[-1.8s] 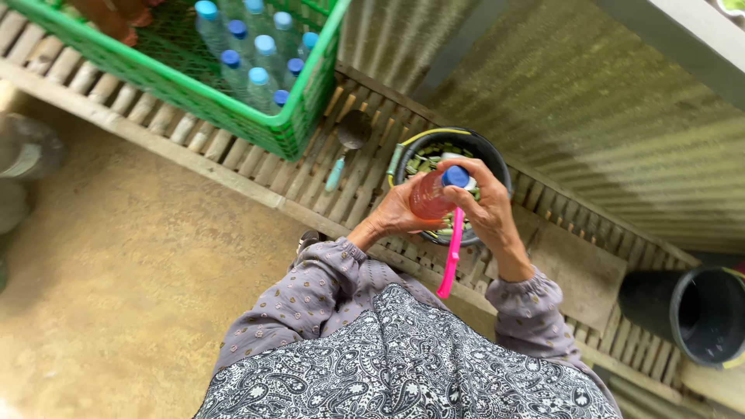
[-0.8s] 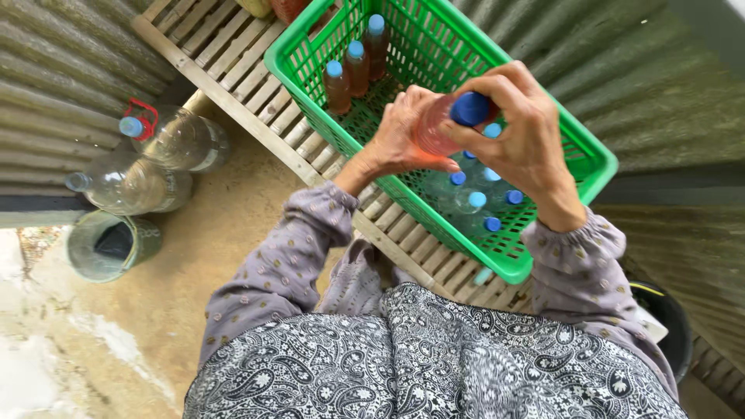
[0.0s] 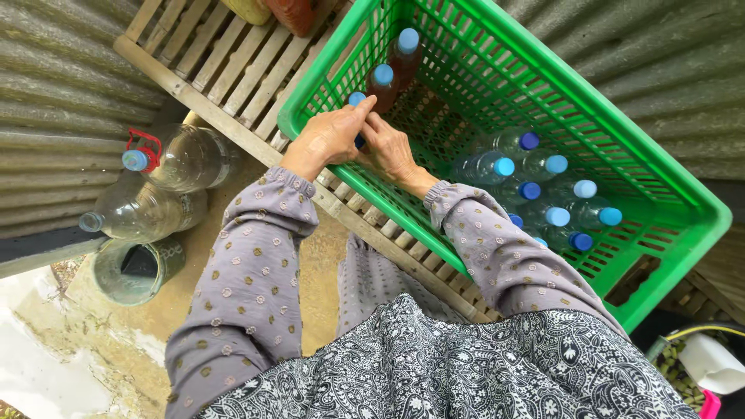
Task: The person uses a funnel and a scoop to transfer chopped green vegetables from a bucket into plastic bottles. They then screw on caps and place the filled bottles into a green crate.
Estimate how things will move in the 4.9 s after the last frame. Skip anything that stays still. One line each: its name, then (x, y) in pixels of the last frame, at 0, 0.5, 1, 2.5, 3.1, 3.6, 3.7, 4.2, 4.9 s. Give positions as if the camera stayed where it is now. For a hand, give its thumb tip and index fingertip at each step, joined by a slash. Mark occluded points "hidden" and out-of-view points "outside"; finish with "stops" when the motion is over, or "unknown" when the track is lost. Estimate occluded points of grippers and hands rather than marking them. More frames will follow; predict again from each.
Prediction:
bottle of reddish liquid with dark blue cap: (361, 142) (362, 142) (363, 142) (377, 154) stops
clear plastic bottle: (482, 169) (482, 169) (482, 169) (475, 193) (491, 203) (597, 332) (629, 385) outside outside
light blue bottle cap: (504, 166) (504, 166) (504, 166) (491, 196) (516, 211) outside outside outside outside
left hand: (351, 149)/(371, 96) (351, 145)/(359, 131) (350, 151)/(356, 134) (445, 197)/(439, 178) (496, 246)/(507, 194) (632, 377)/(693, 380) outside outside outside
right hand: (356, 152)/(354, 120) (369, 143)/(370, 127) (356, 158)/(353, 138) (493, 205)/(493, 186) (505, 221)/(519, 202) outside outside outside outside

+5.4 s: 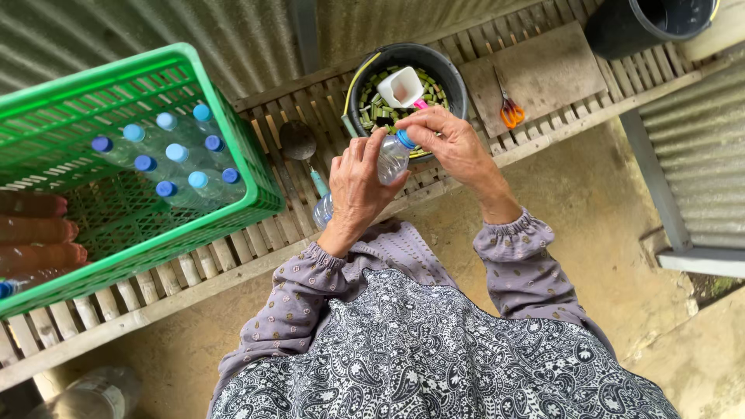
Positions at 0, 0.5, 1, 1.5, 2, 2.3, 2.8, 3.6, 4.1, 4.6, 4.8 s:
clear plastic bottle: (372, 172) (386, 156) (406, 134) (418, 119) (421, 99) (421, 94) (412, 114) (316, 99) (346, 91) (359, 109) (364, 113)
light blue bottle cap: (407, 137) (420, 117) (436, 94) (467, 46) (431, 82) (435, 80) hidden hidden hidden hidden hidden
blue plastic funnel: hidden hidden hidden (442, 121) (442, 121) (443, 117) (455, 85) (416, 17) (372, 28) (343, 57) (348, 58)
left hand: (404, 176)/(383, 129) (422, 156)/(396, 112) (438, 129)/(415, 88) (438, 105)/(409, 89) (421, 87)/(393, 80) (415, 82)/(399, 80) (415, 91)/(407, 82) (304, 82)/(275, 58) (369, 72)/(347, 56) (366, 75)/(356, 71) (369, 75)/(355, 72)
right hand: (410, 135)/(402, 127) (421, 114)/(416, 106) (434, 88)/(431, 86) (472, 50)/(463, 44) (429, 89)/(431, 78) (452, 108)/(445, 98) (476, 84)/(478, 76) (427, 37)/(425, 34) (374, 63)/(376, 50) (365, 83)/(355, 70) (367, 77)/(356, 65)

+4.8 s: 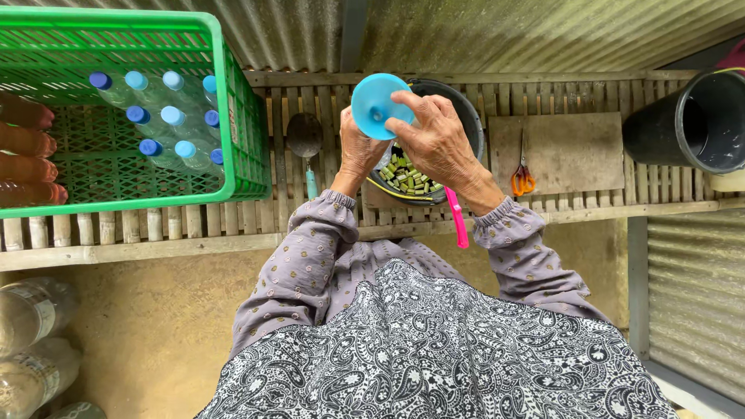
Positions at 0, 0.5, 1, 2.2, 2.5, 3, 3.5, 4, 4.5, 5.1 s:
blue plastic funnel: (382, 106) (370, 122) (368, 123) (393, 115) (402, 112) stops
white scoop with pink handle: (452, 198) (431, 149) (422, 145) (478, 125) (451, 116) (443, 114) stops
left hand: (397, 122)/(385, 114) (393, 130)/(385, 121) (390, 129)/(376, 116) (402, 127)/(389, 115) (407, 126)/(394, 115) stops
right hand: (394, 133)/(387, 121) (427, 159)/(432, 165) (422, 159)/(429, 151) (489, 163)/(473, 151) (459, 160)/(453, 143) (448, 160)/(447, 140) (451, 160)/(447, 141) (448, 165)/(449, 143) (454, 161)/(452, 140) (456, 160)/(455, 138)

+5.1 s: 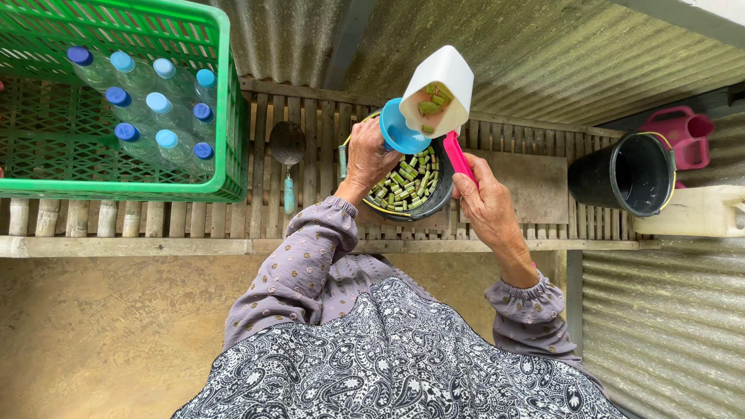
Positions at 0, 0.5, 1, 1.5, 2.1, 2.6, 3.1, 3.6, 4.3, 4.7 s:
white scoop with pink handle: (449, 136) (451, 135) (454, 134) (451, 137) (450, 140) (451, 134) (437, 126) stops
right hand: (456, 176)/(455, 157) (456, 175)/(459, 156) (459, 175)/(458, 156) (455, 178)/(459, 158) (449, 181)/(458, 163) (455, 175)/(457, 157) (447, 166)/(451, 144) (451, 162)/(452, 142) (455, 163)/(456, 141) (451, 168)/(456, 142)

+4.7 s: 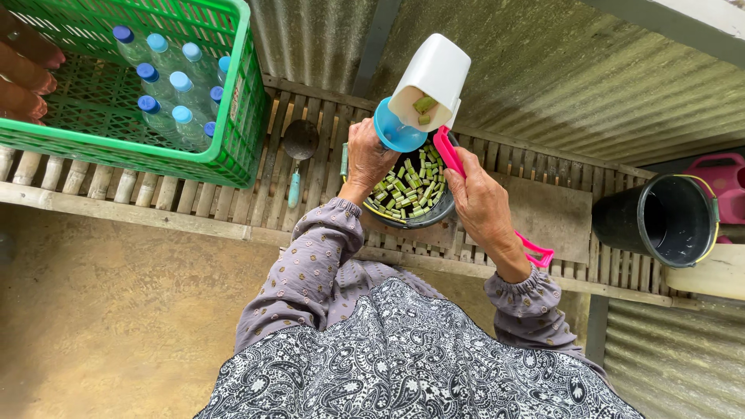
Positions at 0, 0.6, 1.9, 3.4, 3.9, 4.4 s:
blue plastic funnel: (399, 127) (391, 126) (393, 128) (395, 127) (396, 127) (384, 125)
white scoop with pink handle: (442, 130) (432, 131) (434, 134) (434, 135) (434, 136) (425, 143)
right hand: (447, 171)/(455, 148) (441, 173)/(446, 149) (440, 175)/(447, 152) (441, 177)/(448, 153) (438, 176)/(445, 152) (434, 178)/(438, 150)

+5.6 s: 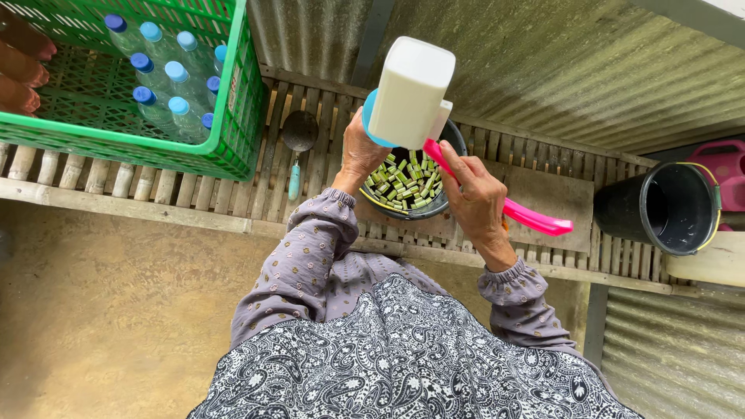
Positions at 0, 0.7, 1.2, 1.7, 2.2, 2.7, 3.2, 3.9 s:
blue plastic funnel: (377, 119) (375, 114) (374, 116) (386, 116) (394, 118) (383, 116) stops
white scoop with pink handle: (430, 142) (423, 160) (416, 163) (462, 134) (441, 115) (430, 121) stops
right hand: (439, 169)/(443, 142) (430, 171)/(431, 166) (421, 173)/(423, 171) (474, 165)/(467, 151) (454, 154)/(453, 130) (442, 164)/(448, 135) stops

